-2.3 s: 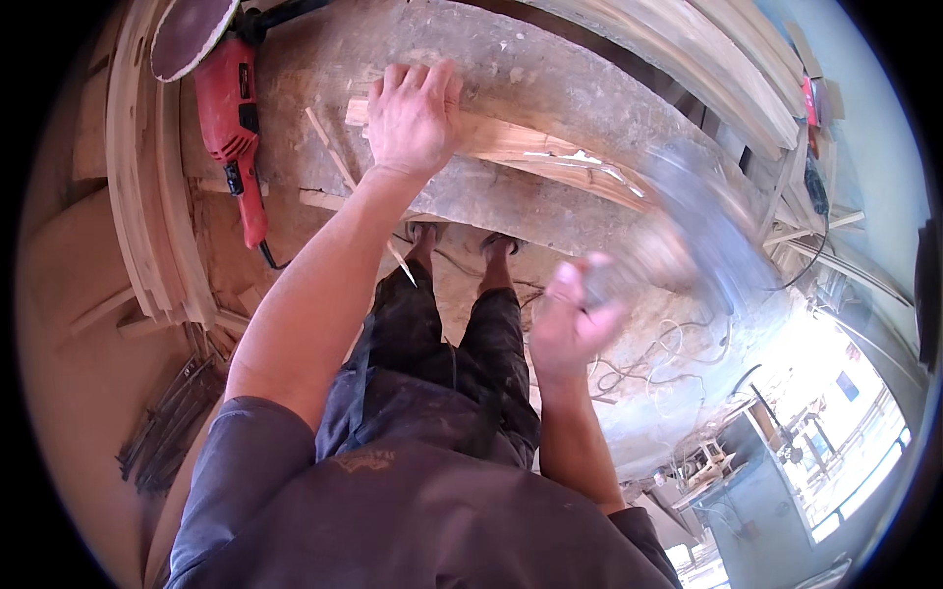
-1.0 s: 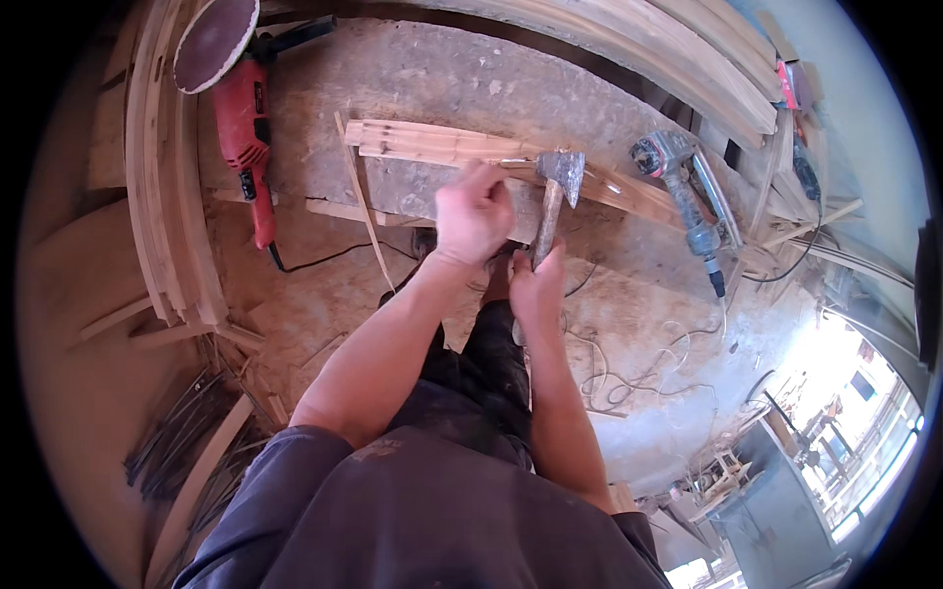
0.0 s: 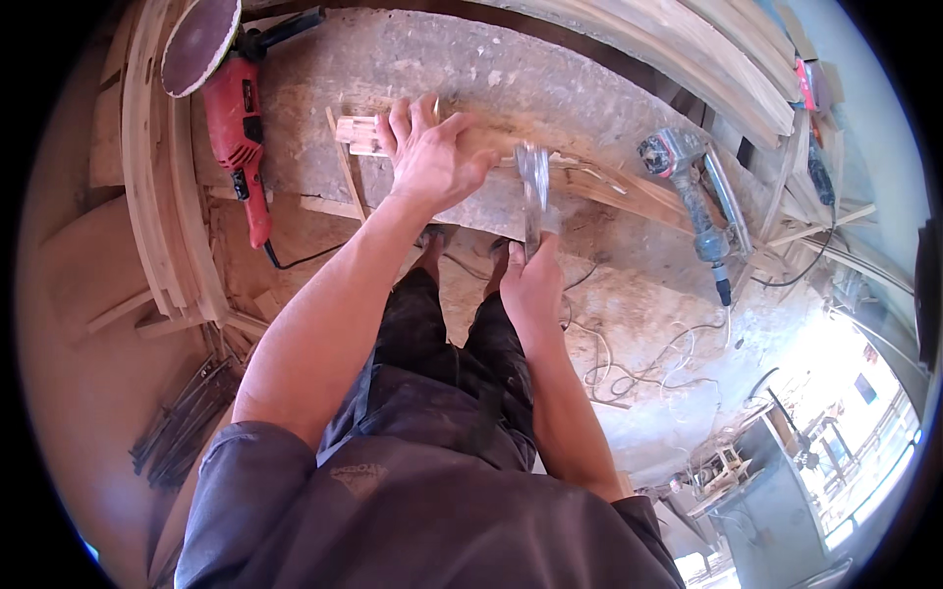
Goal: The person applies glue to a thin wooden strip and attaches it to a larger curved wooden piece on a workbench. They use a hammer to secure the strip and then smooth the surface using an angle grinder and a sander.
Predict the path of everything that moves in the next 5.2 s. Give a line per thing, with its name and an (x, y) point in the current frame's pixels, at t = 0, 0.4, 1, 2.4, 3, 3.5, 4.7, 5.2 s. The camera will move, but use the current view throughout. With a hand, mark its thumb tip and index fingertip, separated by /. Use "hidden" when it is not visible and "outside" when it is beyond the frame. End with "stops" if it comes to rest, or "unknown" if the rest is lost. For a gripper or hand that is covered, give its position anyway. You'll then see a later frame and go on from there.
blue-grey pneumatic nail gun: (693, 194) (693, 194) (693, 194) (575, 251) (569, 253) (578, 320) (402, 391) (413, 380)
long curved wooden piece with glued strip: (567, 174) (569, 175) (576, 177) (583, 170) (573, 167) (622, 186) (735, 362) (735, 362)
left hand: (488, 159)/(469, 119) (483, 165)/(468, 130) (484, 164)/(469, 129) (490, 161)/(473, 127) (495, 163)/(477, 132) (483, 155)/(465, 122) (604, 277)/(599, 246) (585, 225)/(570, 206)
right hand: (521, 247)/(537, 240) (513, 240)/(527, 235) (522, 248)/(529, 240) (546, 256)/(560, 242) (532, 263)/(540, 264) (554, 341)/(567, 337) (410, 435)/(412, 432) (396, 431)/(393, 429)

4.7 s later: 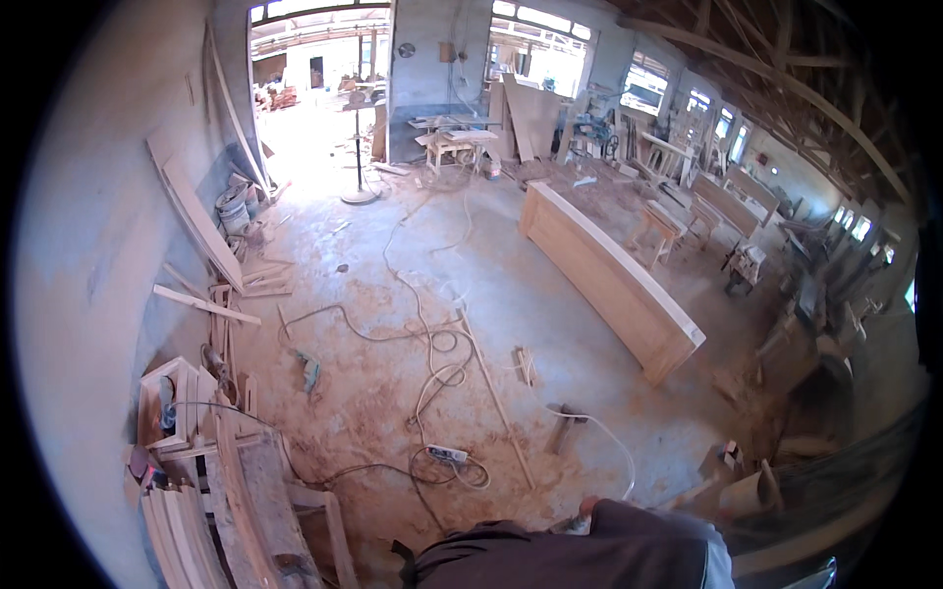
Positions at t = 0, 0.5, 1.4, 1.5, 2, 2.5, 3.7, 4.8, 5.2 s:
hatchet-style hammer with wooden handle: hidden hidden outside (318, 581) outside outside (300, 586) (281, 434) (268, 433)
long curved wooden piece with glued strip: (239, 493) (239, 493) outside outside outside outside (283, 553) (258, 528) (281, 556)
left hand: (308, 550)/(304, 554) (297, 574)/(301, 578) outside outside outside outside outside (272, 532)/(252, 528) (287, 558)/(268, 555)
right hand: (575, 522)/(578, 515) (584, 531)/(588, 529) outside/(345, 571) outside/(347, 577) outside outside (324, 583)/(322, 574) (306, 444)/(308, 442) (291, 441)/(294, 440)

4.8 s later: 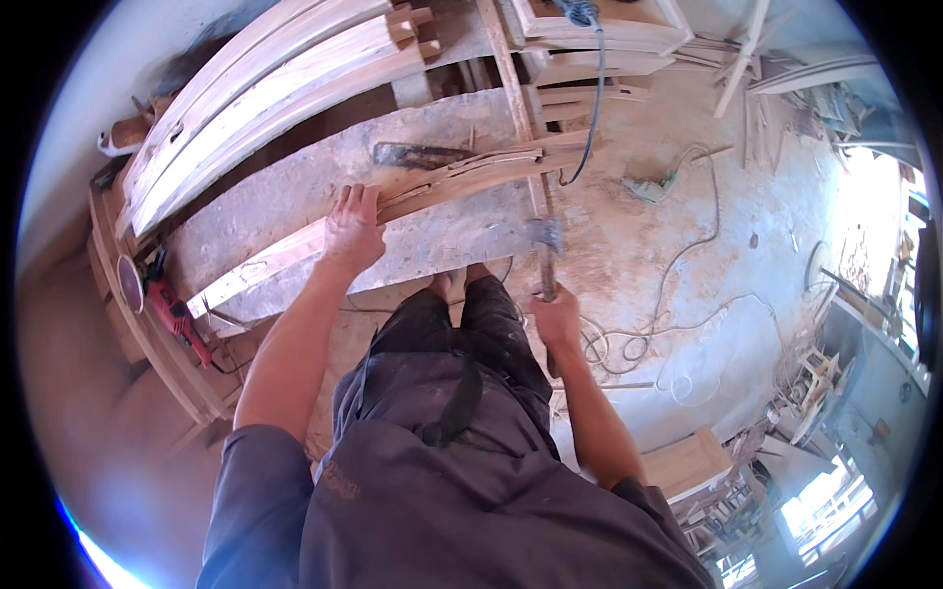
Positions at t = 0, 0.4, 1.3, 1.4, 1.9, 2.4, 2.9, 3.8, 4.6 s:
hatchet-style hammer with wooden handle: (547, 274) (550, 255) (550, 225) (568, 219) (580, 171) (486, 119) (486, 100) (486, 65) (486, 65)
long curved wooden piece with glued strip: (380, 206) (349, 234) (365, 246) (364, 245) (369, 244) (342, 214) stops
grey angle grinder with orange disc: (579, 10) (579, 10) (579, 10) (579, 10) (579, 10) (579, 10) (579, 10) (579, 10) outside
left hand: (380, 228)/(378, 195) (342, 253)/(338, 226) (370, 199)/(368, 205) (388, 207)/(384, 207) (406, 207)/(401, 207) (397, 265)/(386, 245) (327, 399)/(309, 393) (189, 306)/(170, 298) (363, 336)/(349, 311)
right hand: (530, 297)/(534, 294) (535, 281)/(538, 276) (547, 258)/(547, 255) (560, 253)/(561, 248) (578, 204)/(582, 196) (520, 128)/(501, 104) (522, 80)/(535, 56) (505, 293)/(512, 271) (590, 14)/outside

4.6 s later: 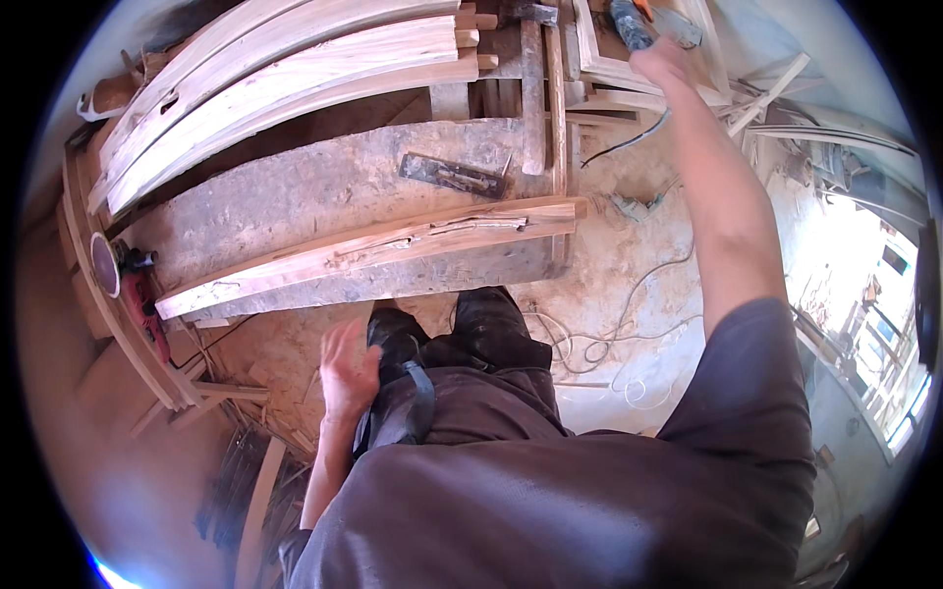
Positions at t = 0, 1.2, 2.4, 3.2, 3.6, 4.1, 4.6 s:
grey angle grinder with orange disc: (631, 25) (297, 385) (223, 333) (226, 329) (231, 326) (224, 332) (232, 326)
left hand: (369, 350)/(356, 323) (285, 369)/(336, 354) (234, 341)/(244, 333) (242, 337)/(250, 332) (249, 334)/(256, 329) (239, 340)/(245, 336) (250, 341)/(257, 337)
right hand: (644, 58)/(665, 38) (331, 426)/(322, 394) (261, 372)/(268, 335) (264, 370)/(269, 338) (265, 371)/(272, 338) (265, 374)/(269, 342) (275, 375)/(282, 340)

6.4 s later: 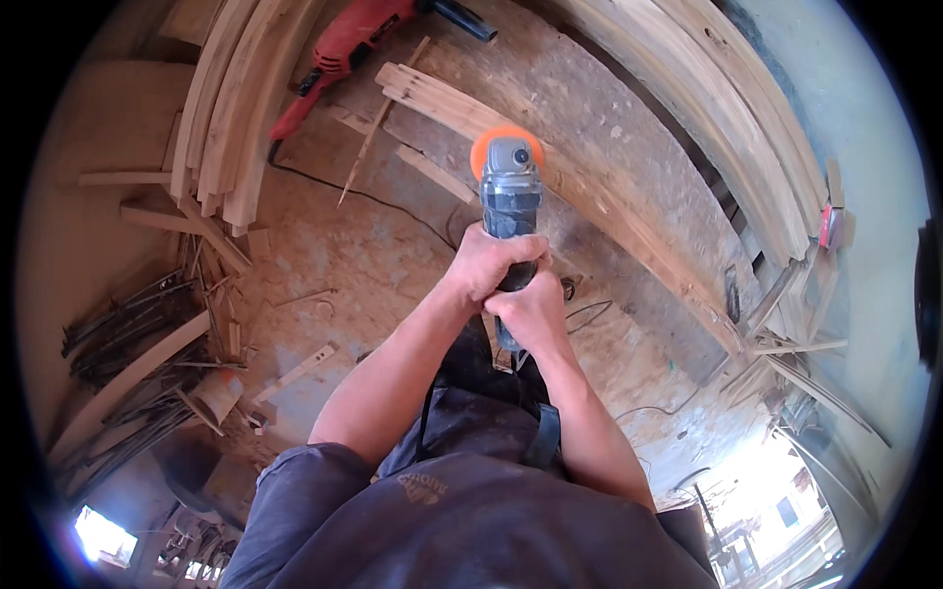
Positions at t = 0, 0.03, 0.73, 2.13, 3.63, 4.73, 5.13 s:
grey angle grinder with orange disc: (511, 216) (511, 216) (529, 222) (561, 251) (612, 299) (672, 336) (690, 345)
left hand: (544, 248)/(541, 250) (543, 248)/(542, 250) (557, 262)/(555, 265) (585, 298)/(577, 295) (619, 338)/(604, 331) (682, 369)/(674, 364) (698, 373)/(689, 367)
right hand: (492, 298)/(515, 271) (492, 296)/(515, 268) (503, 308)/(527, 278) (519, 327)/(546, 299) (556, 356)/(567, 339) (637, 391)/(650, 364) (649, 393)/(662, 367)

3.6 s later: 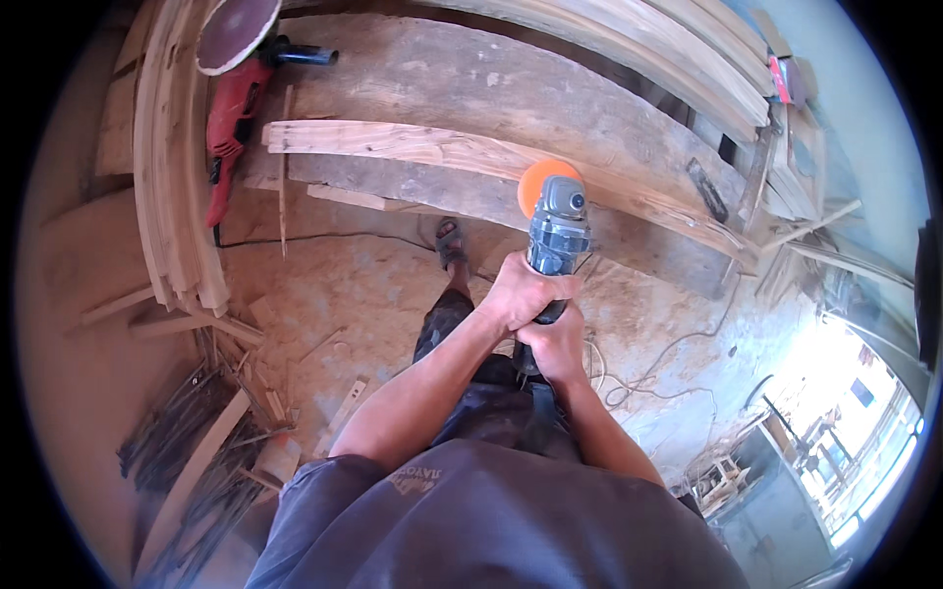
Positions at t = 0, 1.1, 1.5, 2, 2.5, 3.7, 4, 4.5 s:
grey angle grinder with orange disc: (556, 243) (646, 256) (672, 259) (623, 253) (624, 253) (644, 260) stops
left hand: (575, 281)/(562, 279) (673, 288)/(664, 285) (693, 285)/(682, 282) (653, 285)/(646, 286) (654, 286)/(648, 285) (667, 291)/(659, 290) stops
right hand: (518, 322)/(527, 301) (630, 328)/(639, 294) (645, 326)/(653, 293) (604, 329)/(617, 294) (606, 329)/(620, 293) (622, 330)/(631, 300) stops

